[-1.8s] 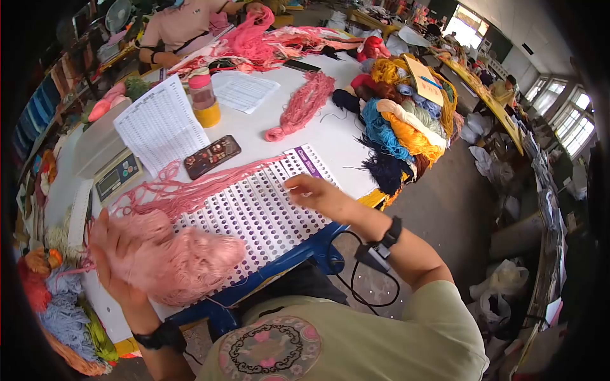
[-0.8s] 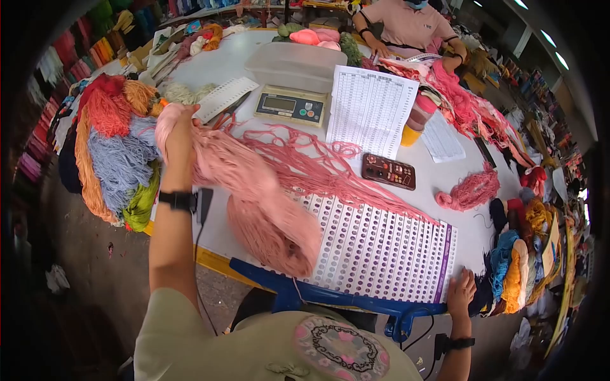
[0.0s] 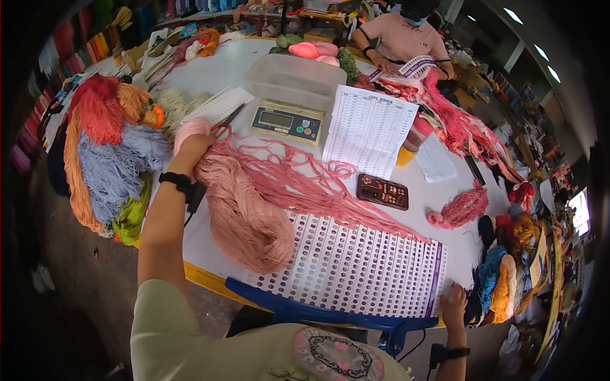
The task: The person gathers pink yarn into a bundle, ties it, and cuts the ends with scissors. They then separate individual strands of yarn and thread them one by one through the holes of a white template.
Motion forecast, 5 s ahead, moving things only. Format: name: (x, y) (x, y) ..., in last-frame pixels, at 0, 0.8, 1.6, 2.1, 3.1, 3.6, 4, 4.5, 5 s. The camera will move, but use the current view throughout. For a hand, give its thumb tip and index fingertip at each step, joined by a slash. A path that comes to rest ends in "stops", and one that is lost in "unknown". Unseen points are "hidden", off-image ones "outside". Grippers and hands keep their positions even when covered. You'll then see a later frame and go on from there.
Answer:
light pink yarn skein: (238, 202) (249, 218) (294, 262) (252, 226) (290, 240) (276, 222) (379, 265) (354, 228) (316, 262)
orange-handled scissors: (223, 124) (169, 128) (314, 202) (399, 222) (361, 247) (443, 299) (478, 276) (498, 228) (440, 267)
left hand: (212, 142)/(206, 138) (206, 159)/(200, 139) (355, 284)/(364, 246) (185, 173)/(262, 151) (275, 196)/(333, 199) (223, 153)/(279, 144) (431, 328)/(461, 258) (307, 227)/(316, 165) (228, 154)/(301, 131)

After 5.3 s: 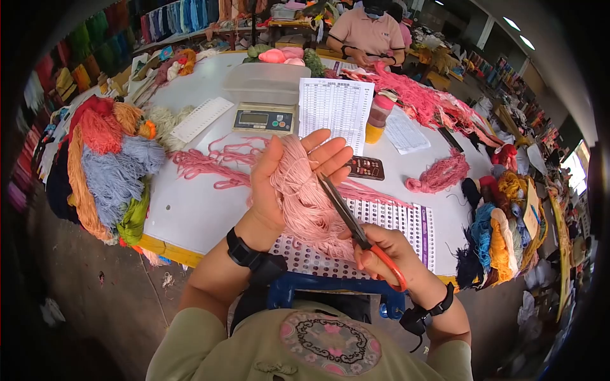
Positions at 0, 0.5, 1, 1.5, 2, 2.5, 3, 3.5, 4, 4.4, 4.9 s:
light pink yarn skein: (305, 200) (301, 201) (307, 207) (313, 201) (320, 212) (330, 193) (298, 160) (269, 203) (273, 195) (284, 199) (289, 202)
orange-handled scissors: (362, 236) (361, 241) (359, 238) (354, 202) (490, 288) (404, 193) (506, 171) (342, 238) (336, 240) (348, 213) (429, 235)
left hand: (272, 138)/(324, 128) (271, 138)/(326, 135) (284, 144)/(340, 149) (327, 157)/(361, 162) (310, 143)/(341, 143) (368, 227)/(391, 174) (226, 175)/(215, 104) (201, 138)/(260, 111) (209, 136)/(266, 112) (235, 141)/(282, 126) (232, 137)/(269, 128)
right hand: (356, 259)/(345, 239) (357, 262)/(345, 242) (349, 260)/(342, 237) (343, 216)/(351, 183) (476, 299)/(484, 283) (368, 218)/(385, 158) (480, 181)/(481, 127) (331, 260)/(325, 234) (323, 260)/(316, 236) (326, 239)/(334, 206) (402, 240)/(417, 215)

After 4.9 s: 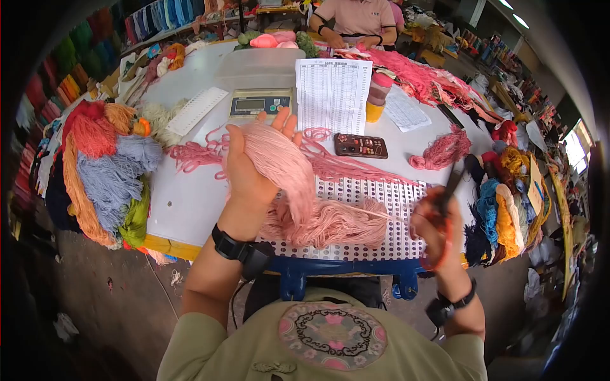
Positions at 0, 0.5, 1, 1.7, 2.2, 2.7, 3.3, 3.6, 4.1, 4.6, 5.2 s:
light pink yarn skein: (295, 186) (347, 191) (318, 164) (312, 147) (313, 173) (311, 185) (312, 202) (313, 208) (308, 200) (328, 194) (361, 165)
orange-handled scissors: (441, 211) (465, 226) (494, 186) (383, 238) (380, 216) (371, 227) (362, 226) (359, 225) (416, 199) (448, 193) (510, 218)
left hand: (231, 123)/(269, 111) (408, 223)/(411, 154) (283, 151)/(288, 103) (304, 91)/(309, 83) (279, 155)/(310, 176) (262, 146)/(302, 174) (296, 183)/(313, 214) (305, 191)/(315, 218) (275, 146)/(297, 167) (328, 216)/(339, 164) (163, 117)/(212, 83)
right hand: (415, 218)/(428, 192) (438, 250)/(470, 196) (430, 171)/(448, 107) (380, 205)/(327, 226) (345, 232)/(351, 217) (348, 235)/(338, 238) (343, 231)/(338, 244) (340, 232)/(333, 236) (374, 204)/(371, 189) (395, 218)/(399, 151) (483, 214)/(485, 184)

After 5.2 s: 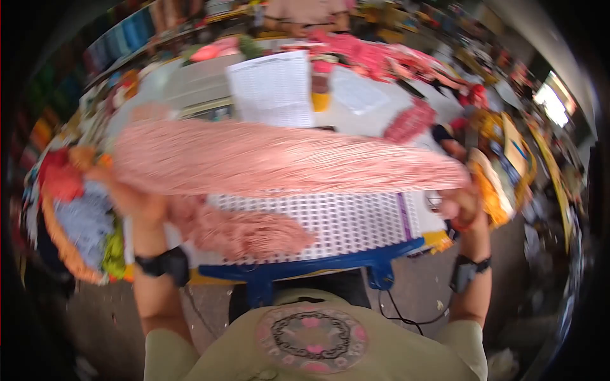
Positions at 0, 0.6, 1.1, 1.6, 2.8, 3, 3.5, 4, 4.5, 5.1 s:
light pink yarn skein: (267, 167) (96, 261) (97, 304) (128, 265) (188, 242) (210, 247) (207, 226) (188, 240) (198, 242) (199, 241)
orange-handled scissors: (459, 200) (425, 172) (436, 178) hidden (423, 178) stops
dark pink yarn strands: (221, 164) (221, 164) (221, 164) (190, 174) (235, 156) stops
right hand: (445, 190)/(445, 154) (417, 176)/(420, 165) (431, 182)/(444, 170) (290, 176)/(282, 164) (307, 132)/(313, 120) (314, 174)/(312, 169) (235, 197)/(233, 193) (217, 208)/(216, 209) (224, 202)/(221, 204) (220, 214)/(220, 216)

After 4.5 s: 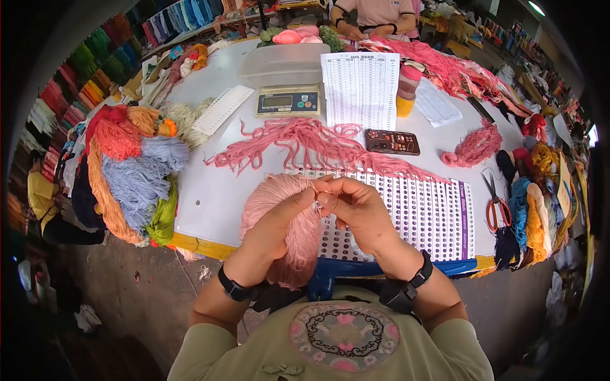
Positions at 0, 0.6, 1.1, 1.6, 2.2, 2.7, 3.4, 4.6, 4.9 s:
left hand: (307, 186)/(329, 182) (300, 183)/(326, 181) (306, 189)/(322, 185) (311, 192)/(325, 187) (292, 182)/(323, 178) (293, 182)/(323, 178) (306, 186)/(327, 179) (300, 181)/(327, 173) (316, 192)/(329, 180)
right hand: (325, 192)/(319, 194) (316, 203)/(314, 206) (330, 193)/(328, 194) (321, 196)/(320, 197) (332, 188)/(322, 187) (335, 186)/(324, 181) (324, 195)/(319, 197) (319, 199)/(318, 195) (327, 196)/(324, 196)

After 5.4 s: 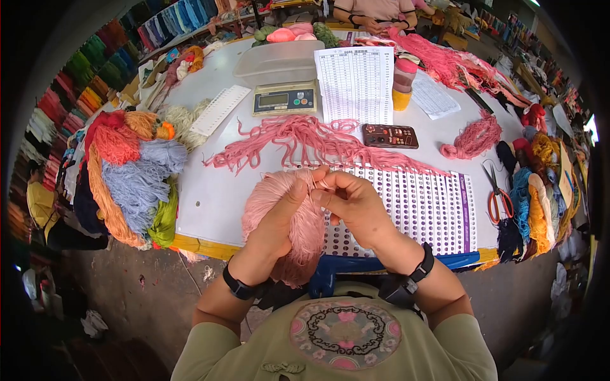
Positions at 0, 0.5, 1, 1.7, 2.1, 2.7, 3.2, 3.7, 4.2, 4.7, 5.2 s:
light pink yarn skein: (294, 226) (294, 225) (296, 226) (233, 242) (189, 239) (216, 199) (230, 185) (226, 181) (243, 184) (180, 202) (213, 173)
thin bunch of light pink strands: hidden hidden hidden (349, 223) (466, 222) (405, 184) (399, 185) (401, 185) (332, 181) (227, 159) (245, 159)
left hand: (299, 180)/(325, 173) (313, 187)/(325, 180) (306, 179)/(324, 173) (156, 193)/(156, 187) (91, 193)/(94, 200) (273, 166)/(275, 175) (282, 168)/(281, 182) (276, 155)/(278, 169) (278, 171)/(277, 175) (155, 138)/(164, 137) (196, 155)/(226, 142)
right hand: (316, 193)/(313, 193) (329, 187)/(325, 186) (321, 187)/(316, 183) (427, 170)/(424, 168) (567, 171)/(563, 170) (295, 168)/(294, 170) (293, 162)/(296, 158) (292, 165)/(295, 162) (290, 164)/(293, 163) (292, 162)/(296, 166) (250, 161)/(253, 162)

